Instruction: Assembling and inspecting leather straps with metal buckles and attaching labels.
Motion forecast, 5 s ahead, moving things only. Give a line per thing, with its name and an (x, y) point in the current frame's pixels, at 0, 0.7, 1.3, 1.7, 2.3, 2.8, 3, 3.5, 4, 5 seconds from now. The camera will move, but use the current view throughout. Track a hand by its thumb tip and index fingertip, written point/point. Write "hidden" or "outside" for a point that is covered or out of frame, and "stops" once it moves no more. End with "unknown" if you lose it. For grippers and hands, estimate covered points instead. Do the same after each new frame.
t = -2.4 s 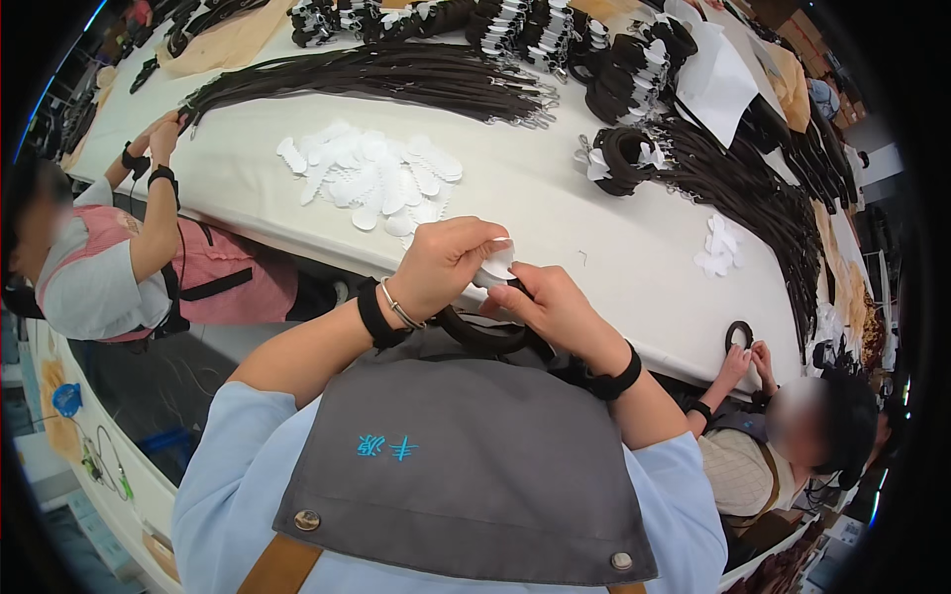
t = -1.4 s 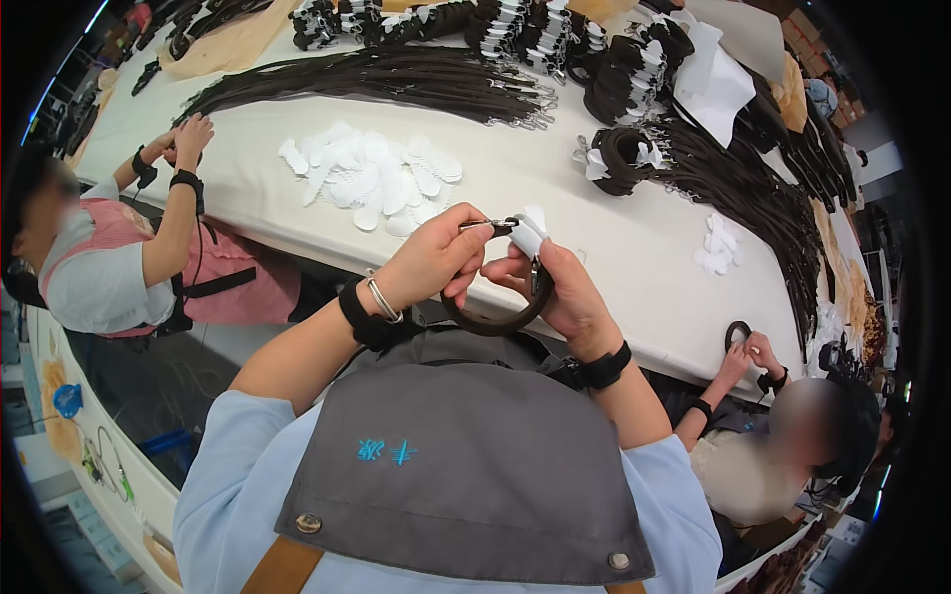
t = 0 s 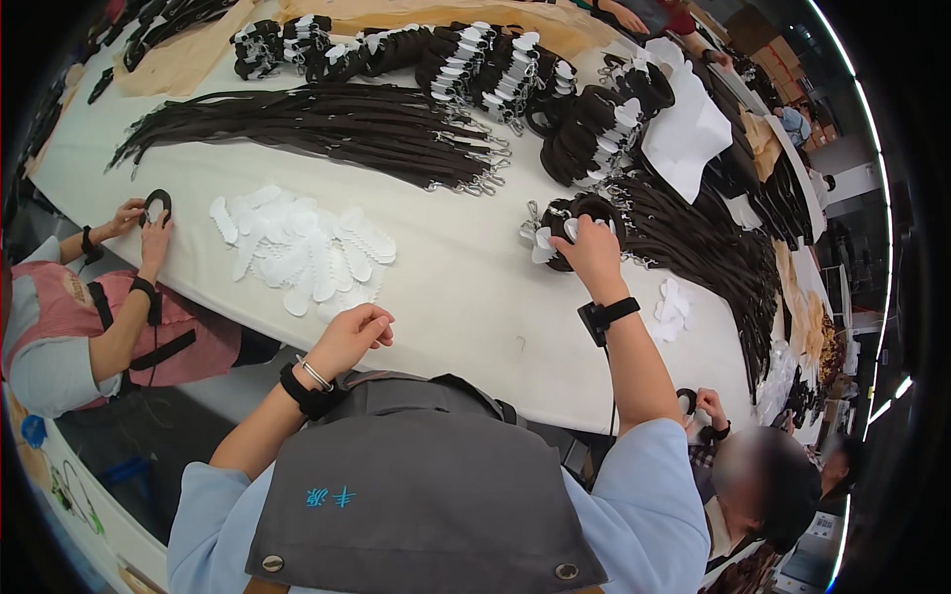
coiled dark leather strap with white label: (590, 226) (598, 225) (585, 279) (593, 275) (468, 416) (457, 369) (476, 347) (569, 337) (579, 344) (579, 311)
left hand: (382, 321)/(390, 324) (375, 325)/(383, 331) (544, 329)/(567, 284) (502, 310)/(496, 321) (440, 449)/(463, 413) (426, 368)/(432, 358) (445, 353)/(451, 336) (445, 299)/(440, 302) (475, 298)/(481, 305) (493, 254)/(494, 261)
right hand: (552, 242)/(579, 232) (588, 227)/(604, 222) (607, 251)/(590, 243) (577, 266)/(568, 267) (459, 413)/(450, 401) (453, 393)/(436, 359) (455, 366)/(448, 337) (627, 336)/(612, 339) (638, 345)/(628, 353) (595, 299)/(586, 291)

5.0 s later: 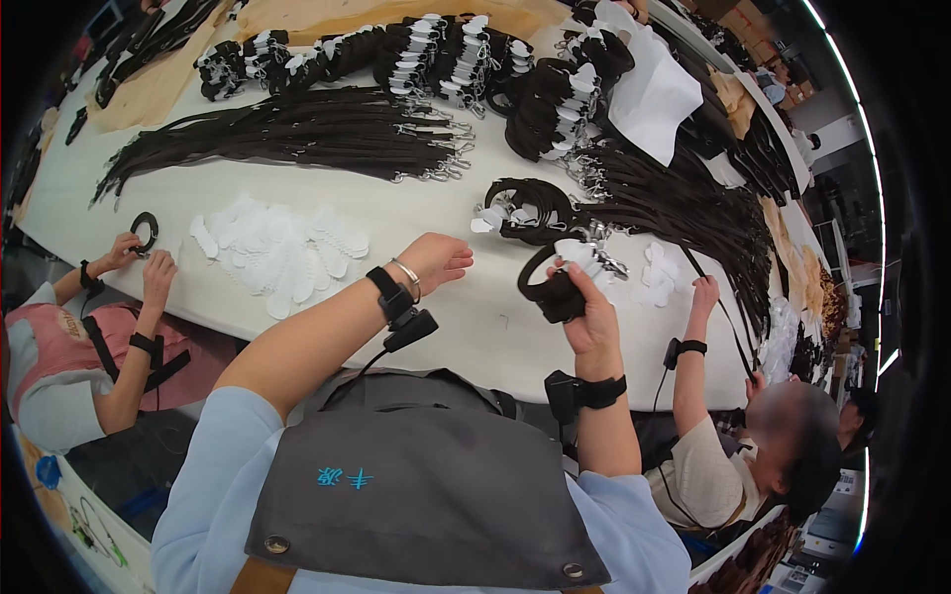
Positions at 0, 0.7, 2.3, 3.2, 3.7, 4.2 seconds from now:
coiled dark leather strap with white label: (559, 282) (615, 271) (540, 209) (526, 171) (536, 170) (536, 170)
stack of coiled labelled straps: (526, 211) (549, 205) (535, 215) (526, 181) (535, 184) (535, 184)
long dark leather strap with buckle and clasps: hidden hidden hidden hidden (296, 143) (355, 66)
left hand: (466, 236)/(470, 244) (529, 210)/(523, 209) (520, 227)/(527, 223) (328, 169)/(328, 162) (304, 155)/(306, 150) (339, 66)/(353, 61)
right hand: (573, 268)/(563, 262) (628, 255)/(626, 249) (524, 227)/(527, 221) (527, 192)/(538, 155) (515, 233)/(520, 203) (492, 250)/(495, 220)

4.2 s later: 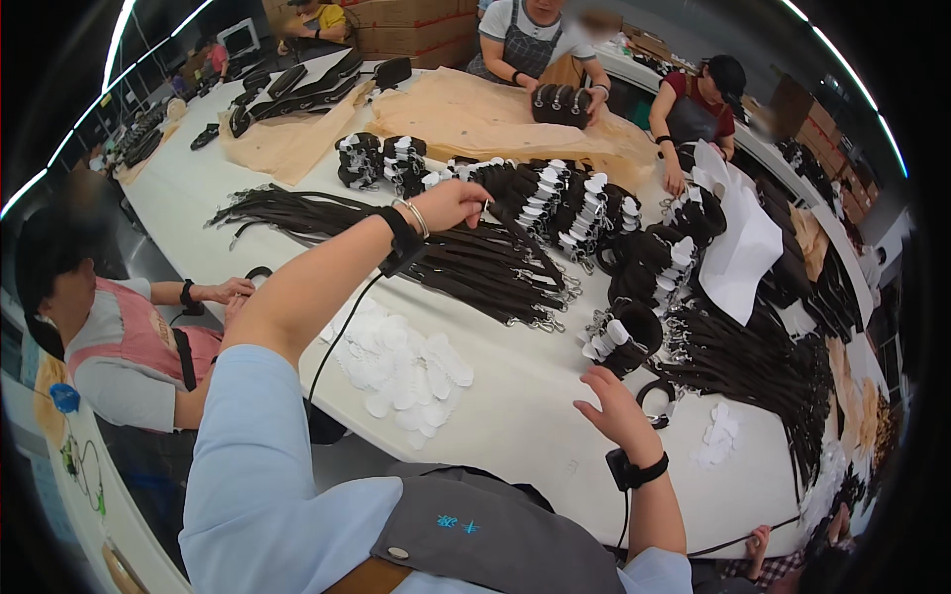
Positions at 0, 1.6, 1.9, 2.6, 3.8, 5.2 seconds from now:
long dark leather strap with buckle and clasps: (490, 212) (203, 469) (217, 572) (301, 529) (539, 471) (506, 516)
right hand: (579, 403)/(586, 378) (371, 434)/(365, 426) (395, 525)/(396, 514) outside (648, 518)/(606, 449) (483, 550)/(506, 538)

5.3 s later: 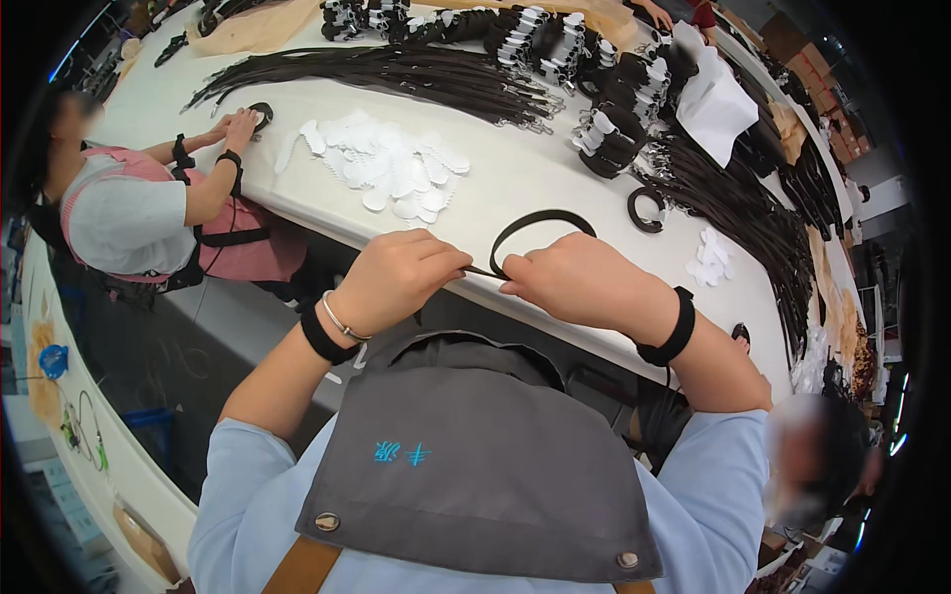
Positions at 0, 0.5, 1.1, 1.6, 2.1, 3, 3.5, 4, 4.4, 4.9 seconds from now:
long dark leather strap with buckle and clasps: (528, 241) (488, 303) (532, 245) (563, 183) (538, 194) (528, 296) (512, 314) (518, 285) (571, 249) (544, 276)
left hand: (458, 272)/(463, 259) (464, 282)/(463, 284) (492, 261)/(504, 216) (491, 265)/(507, 268) (494, 270)/(509, 266) (446, 321)/(470, 309) (478, 284)/(500, 295) (480, 297)/(500, 272) (454, 259)/(464, 241) (434, 296)/(457, 268)
right hand: (508, 291)/(532, 278) (496, 299)/(498, 334) (583, 183)/(562, 213) (634, 160)/(591, 112) (507, 214)/(501, 147) (502, 337)/(531, 338) (531, 293)/(536, 343) (543, 291)/(555, 320) (545, 283)/(548, 235) (584, 244)/(594, 228)

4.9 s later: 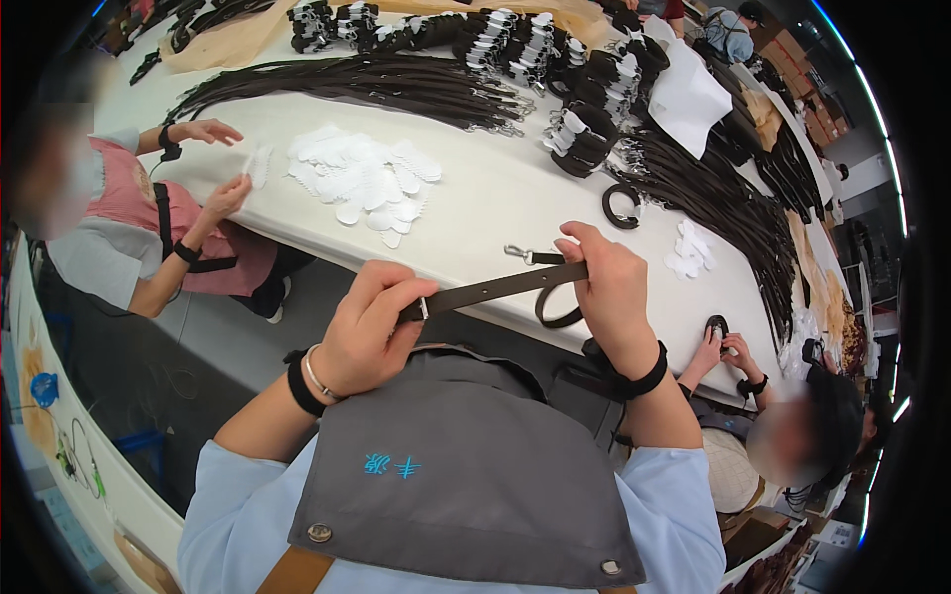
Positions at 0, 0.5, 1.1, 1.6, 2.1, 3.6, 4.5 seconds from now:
long dark leather strap with buckle and clasps: (520, 285) (487, 269) (493, 265) (466, 242) (539, 159) (486, 342) (593, 171)
left hand: (411, 311)/(431, 283) (313, 316)/(308, 305) (302, 351)/(293, 343) (353, 331)/(355, 329) (430, 303)/(442, 277) (446, 330)/(453, 320) (506, 282)/(523, 266)
right hand: (560, 249)/(569, 233) (630, 245)/(647, 248) (672, 235)/(676, 236) (600, 321)/(522, 298) (726, 103)/(685, 38) (515, 358)/(529, 386) (709, 144)/(661, 86)

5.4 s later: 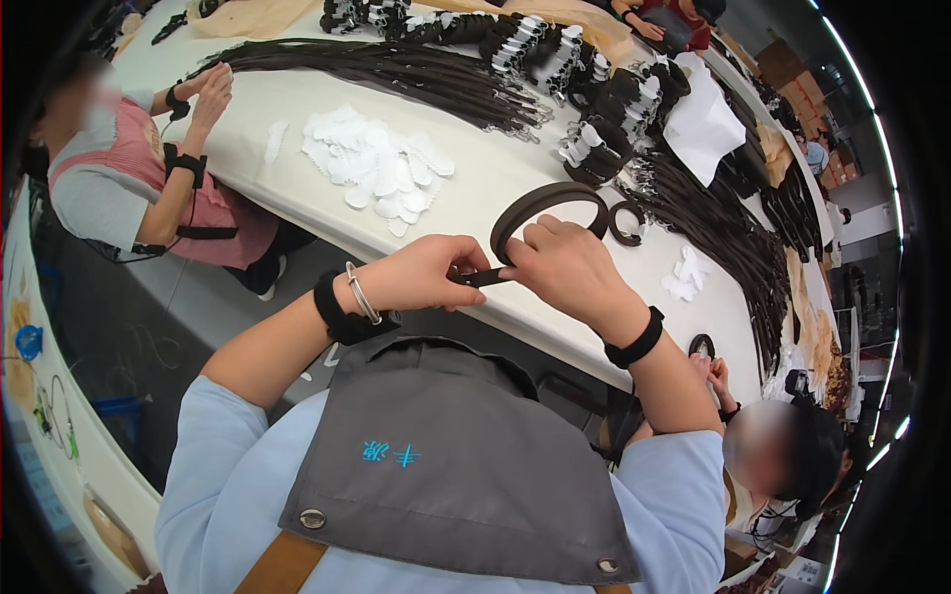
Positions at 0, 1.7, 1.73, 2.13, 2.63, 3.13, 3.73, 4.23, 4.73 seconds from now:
long dark leather strap with buckle and clasps: (542, 230) (568, 220) (566, 219) (584, 218) (594, 206) (593, 213) (585, 216) (559, 232) (554, 235)
left hand: (479, 301)/(479, 280) (492, 251)/(507, 276) (491, 252)/(505, 278) (483, 255)/(491, 287) (476, 262)/(482, 294) (479, 272)/(483, 301) (484, 279)/(486, 303) (490, 289)/(498, 309) (484, 290)/(492, 307)
right hand: (507, 269)/(521, 252) (657, 185)/(642, 184) (659, 183)/(646, 185) (674, 169)/(674, 179) (680, 163)/(682, 172) (673, 169)/(675, 178) (673, 181)/(661, 183) (632, 194)/(602, 185) (623, 196)/(597, 191)

